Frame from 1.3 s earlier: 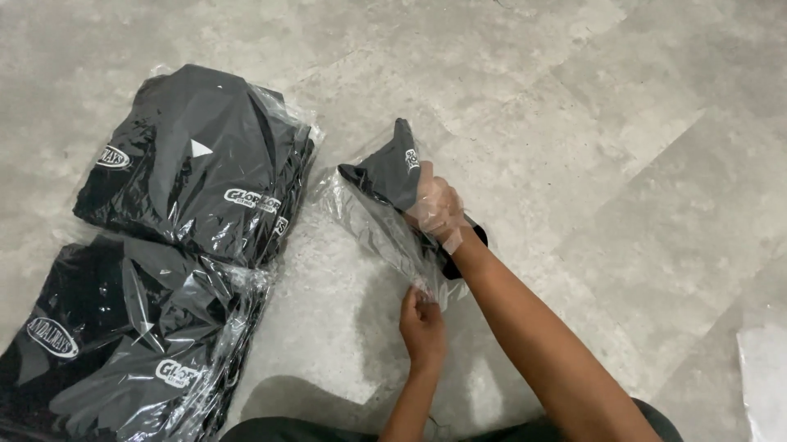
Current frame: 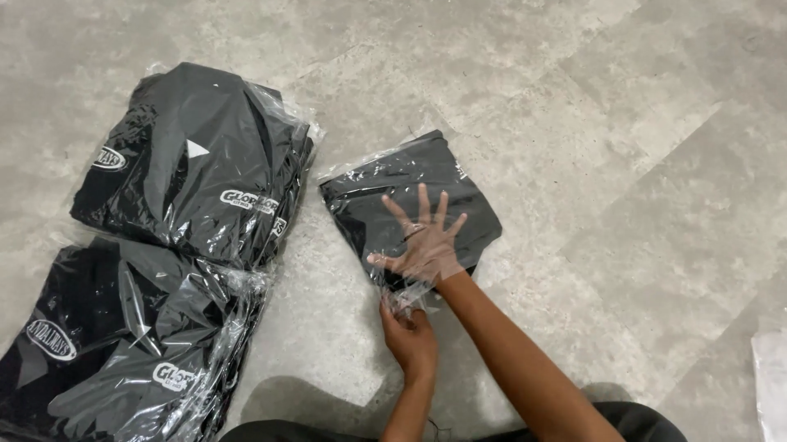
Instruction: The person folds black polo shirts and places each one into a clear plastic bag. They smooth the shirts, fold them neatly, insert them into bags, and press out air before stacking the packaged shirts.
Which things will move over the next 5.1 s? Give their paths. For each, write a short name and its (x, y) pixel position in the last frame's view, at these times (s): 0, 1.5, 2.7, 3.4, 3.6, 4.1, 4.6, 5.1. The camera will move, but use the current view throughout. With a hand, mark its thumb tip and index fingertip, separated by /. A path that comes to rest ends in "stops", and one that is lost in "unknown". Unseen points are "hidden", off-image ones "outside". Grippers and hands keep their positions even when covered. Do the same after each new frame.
folded black polo shirt: (409, 209) (398, 204) (447, 227) (438, 223) stops
clear plastic bag: (403, 216) (396, 212) (444, 237) (436, 234) (435, 232) (443, 240) stops
left hand: (413, 311)/(384, 291) (491, 239)/(491, 238) (376, 304)/(379, 278) (374, 305)/(374, 276) (377, 308)/(370, 279) (372, 331)/(364, 310) (372, 358)/(362, 323) (370, 342)/(373, 334)
right hand: (365, 265)/(385, 198) (370, 243)/(388, 186) (383, 260)/(424, 206) (382, 269)/(413, 204) (397, 257)/(414, 209) (512, 342)/(504, 305) (537, 330)/(530, 312) (529, 323)/(536, 329)

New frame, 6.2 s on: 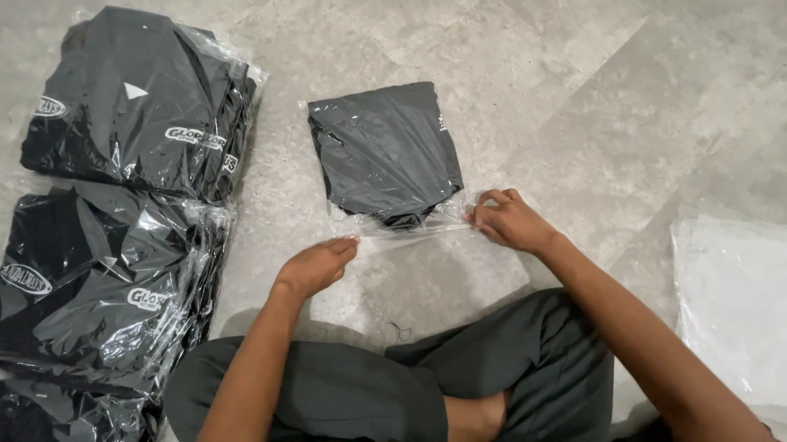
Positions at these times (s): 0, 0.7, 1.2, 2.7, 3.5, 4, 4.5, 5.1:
clear plastic bag: (386, 163) (381, 161) (384, 161) (382, 162) (380, 149) stops
left hand: (338, 261)/(354, 249) (336, 236)/(338, 232) (338, 224)/(338, 221) (335, 222)/(315, 235) (404, 211)/(400, 167) stops
right hand: (473, 227)/(481, 226) (470, 208)/(467, 211) (462, 200)/(468, 202) (461, 198)/(477, 192) (402, 210)/(396, 158) (398, 209)/(392, 160) (399, 202)/(391, 157) (400, 202)/(392, 157)

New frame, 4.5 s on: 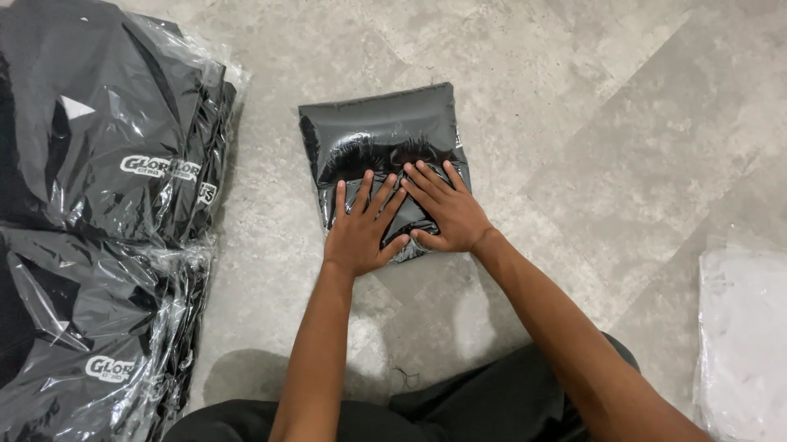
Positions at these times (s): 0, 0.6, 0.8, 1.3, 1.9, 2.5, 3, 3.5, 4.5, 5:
folded black polo shirt: (385, 166) (385, 165) (386, 165) (385, 167) (386, 166) (383, 173) (386, 170) (429, 205) (431, 231) (431, 229)
clear plastic bag: (385, 168) (385, 168) (386, 168) (385, 169) (386, 168) (383, 177) (386, 175) (430, 205) (429, 227) (430, 226)
left hand: (409, 237)/(406, 189) (410, 237)/(407, 190) (411, 237)/(406, 190) (410, 236)/(406, 189) (411, 235)/(407, 188) (400, 218)/(407, 192) (438, 249)/(449, 246) (451, 210)/(434, 213) (423, 228)/(415, 184) (425, 227)/(423, 190)
right hand: (406, 233)/(398, 180) (408, 233)/(399, 181) (409, 232)/(400, 181) (409, 232)/(400, 182) (409, 229)/(401, 181) (404, 138)/(398, 127) (370, 130)/(375, 99) (457, 229)/(452, 231) (435, 233)/(447, 188) (428, 232)/(440, 187)

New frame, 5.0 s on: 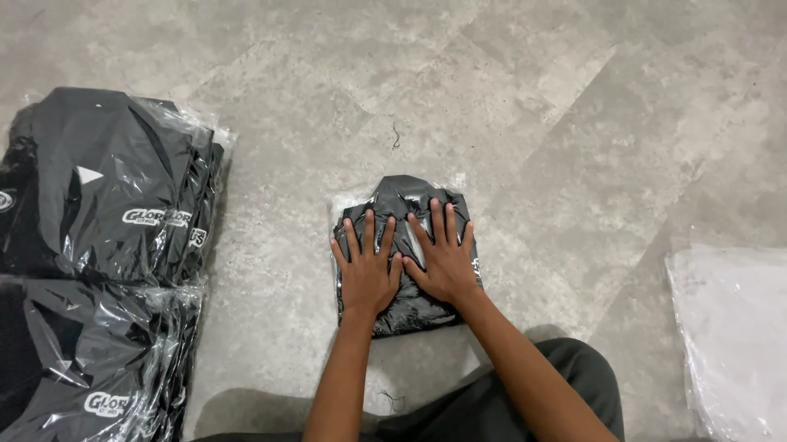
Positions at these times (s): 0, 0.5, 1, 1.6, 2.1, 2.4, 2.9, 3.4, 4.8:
folded black polo shirt: (405, 254) (405, 253) (404, 257) (407, 292) (404, 302) (400, 298) (184, 317) outside outside
clear plastic bag: (403, 250) (403, 250) (403, 253) (406, 288) (403, 298) (400, 294) (182, 312) outside outside
left hand: (399, 252)/(393, 219) (398, 251)/(392, 217) (378, 254)/(369, 217) (358, 276)/(333, 261) (364, 294)/(348, 253) (365, 291)/(346, 253) (148, 309)/(105, 256) outside outside
right hand: (403, 257)/(409, 214) (403, 256)/(407, 215) (432, 246)/(441, 208) (447, 260)/(462, 245) (452, 279)/(451, 252) (439, 288)/(448, 248) (253, 291)/(264, 234) outside outside

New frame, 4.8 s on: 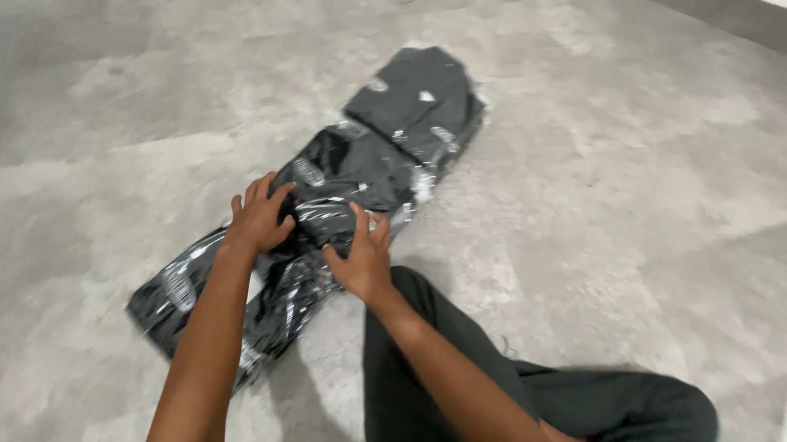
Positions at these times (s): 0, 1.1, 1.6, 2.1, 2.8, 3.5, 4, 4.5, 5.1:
folded black polo shirt: hidden outside outside outside outside outside outside outside (677, 267)
left hand: (291, 219)/(293, 186) outside outside outside outside outside outside outside (642, 256)/(630, 220)
right hand: (328, 250)/(353, 204) outside outside outside outside outside outside outside (718, 272)/(716, 267)

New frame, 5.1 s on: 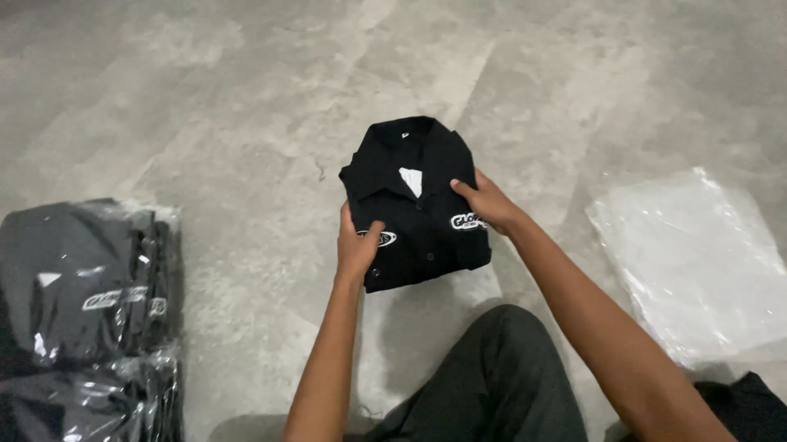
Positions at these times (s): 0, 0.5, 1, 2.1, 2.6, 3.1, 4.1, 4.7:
folded black polo shirt: (414, 204) (362, 249) (350, 242) stops
clear plastic bag: hidden hidden hidden (706, 257) (694, 260) (658, 255) (663, 269) (668, 272)
left hand: (383, 220)/(354, 193) (331, 267)/(310, 245) (396, 251)/(389, 227) (616, 273)/(635, 251) (613, 242)/(614, 237) (572, 226)/(565, 218) (592, 223)/(585, 223) (595, 231)/(589, 227)
right hand: (443, 181)/(447, 169) (388, 224)/(394, 212) (460, 218)/(463, 211) (681, 245)/(676, 234) (655, 247)/(647, 236) (592, 244)/(587, 234) (609, 239)/(625, 230) (650, 223)/(648, 225)

